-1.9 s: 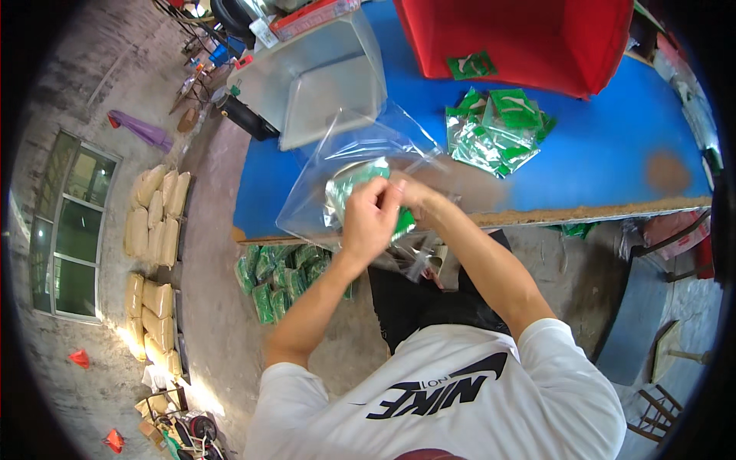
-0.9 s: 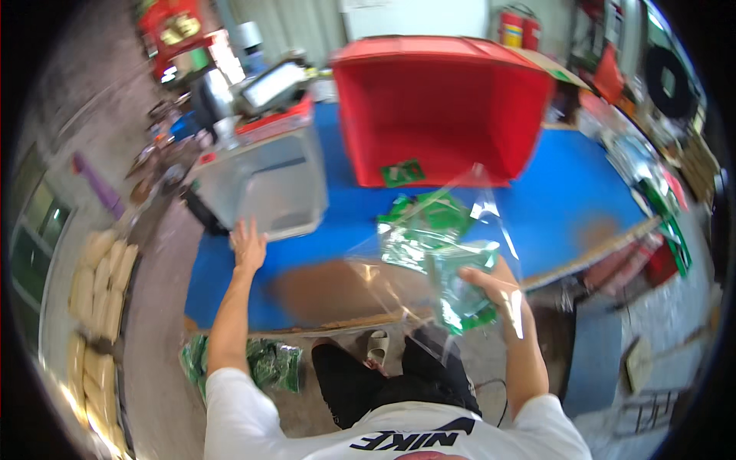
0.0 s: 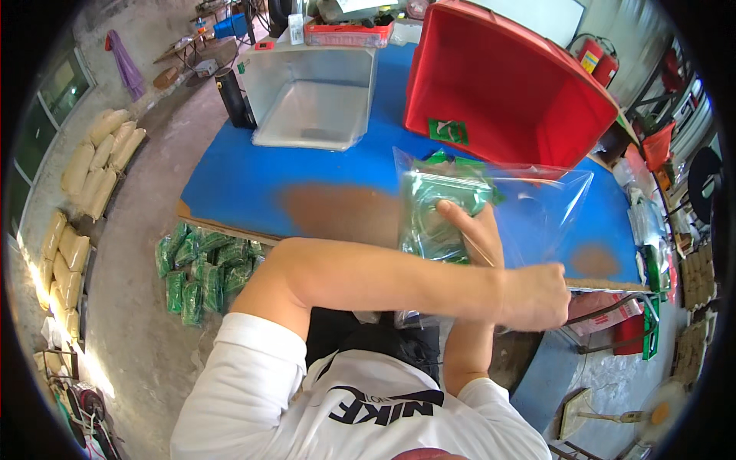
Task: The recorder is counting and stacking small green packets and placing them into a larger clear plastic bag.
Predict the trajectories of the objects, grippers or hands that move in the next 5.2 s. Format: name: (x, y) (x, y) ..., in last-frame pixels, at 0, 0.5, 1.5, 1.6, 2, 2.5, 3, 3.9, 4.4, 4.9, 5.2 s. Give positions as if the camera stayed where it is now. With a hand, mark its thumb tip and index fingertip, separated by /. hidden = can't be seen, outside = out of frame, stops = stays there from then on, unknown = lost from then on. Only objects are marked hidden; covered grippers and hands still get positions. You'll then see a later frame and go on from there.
large clear plastic bag: (489, 224) (430, 253) (356, 253) (342, 245) (350, 253) (325, 238) (290, 203) stops
stack of green packets: (443, 215) (396, 251) (346, 222) (336, 216) (353, 223) (322, 210) (281, 183) stops
stack of green packets: (465, 187) (465, 187) (465, 187) (465, 187) (465, 187) (465, 187) (465, 187) (382, 250) (356, 262) (364, 258) (369, 259)
left hand: (534, 311)/(529, 306) (333, 203)/(351, 198) (301, 213)/(306, 216) (294, 207)/(298, 210) (339, 224)/(345, 201) (321, 222)/(324, 193) (369, 252)/(378, 203) (372, 274)/(373, 267) (349, 293)/(350, 281) (343, 277)/(354, 274) (362, 287)/(365, 274)
right hand: (435, 208)/(441, 190) (390, 228)/(382, 224) (372, 218)/(353, 223) (366, 214)/(351, 221) (330, 275)/(322, 271) (453, 186)/(472, 166) (414, 236)/(414, 225) (414, 248)/(418, 233) (400, 274)/(399, 254) (428, 266)/(418, 255) (402, 270)/(407, 240)

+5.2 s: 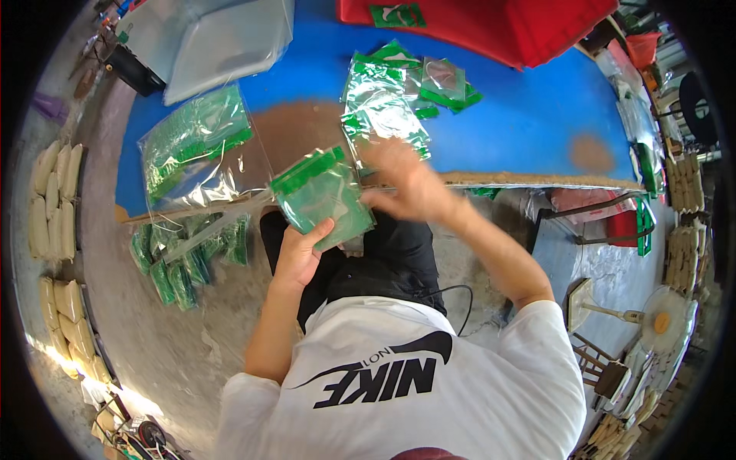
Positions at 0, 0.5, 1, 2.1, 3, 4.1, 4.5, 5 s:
stack of green packets: (322, 200) (323, 198) (311, 194) (310, 189) (312, 221) (318, 200) (317, 208) (304, 222)
single green packet: (398, 16) (398, 16) (398, 16) (398, 16) (398, 16) (398, 16) (398, 16) (369, 31)
left hand: (330, 224)/(330, 204) (331, 216)/(337, 201) (317, 224)/(318, 203) (313, 218)/(315, 199) (309, 252)/(299, 220) (317, 227)/(315, 205) (327, 246)/(310, 212) (303, 257)/(303, 225)
right hand: (373, 192)/(370, 154) (365, 209)/(350, 188) (362, 132)/(366, 118) (361, 134)/(367, 126) (363, 183)/(359, 171) (407, 141)/(413, 109) (344, 155)/(343, 165) (331, 77)/(348, 42)

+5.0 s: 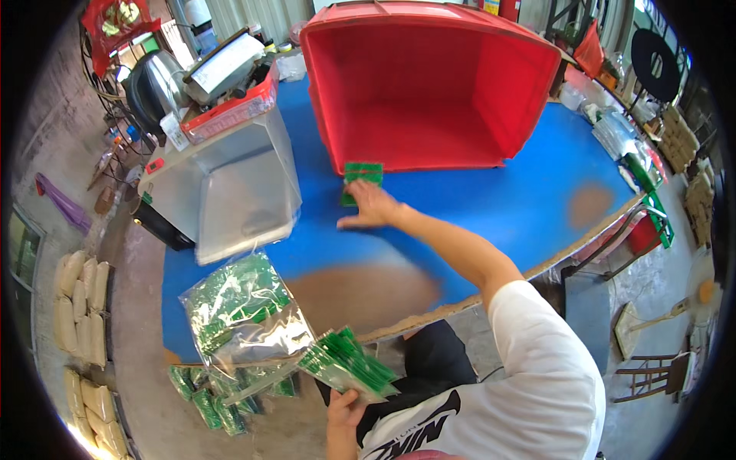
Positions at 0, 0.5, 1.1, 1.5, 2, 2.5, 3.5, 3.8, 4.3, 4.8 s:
stack of green packets: (348, 366) (358, 345) (366, 286) (369, 285) (377, 283) (350, 308) (306, 184) stops
single green packet: (362, 179) (393, 291) hidden hidden hidden hidden hidden hidden hidden hidden
black thermos bottle: (163, 227) (163, 227) (163, 227) (163, 227) (163, 227) (163, 227) (163, 227) (163, 227) (163, 227) (138, 256)
left hand: (353, 393)/(347, 365) (355, 366)/(364, 338) (375, 305)/(352, 269) (383, 294)/(346, 259) (388, 297)/(372, 274) (355, 319)/(327, 288) (252, 304)/(206, 296) (244, 308)/(200, 302) (173, 230)/(147, 232) (151, 245)/(133, 245)
right hand: (342, 230)/(348, 192) (409, 298)/(402, 288) (374, 303)/(380, 257) (371, 297)/(378, 259) (384, 305)/(380, 264) (370, 322)/(360, 300) (309, 215)/(334, 171) (333, 229)/(352, 200) (344, 230)/(352, 213) (331, 228)/(344, 211)

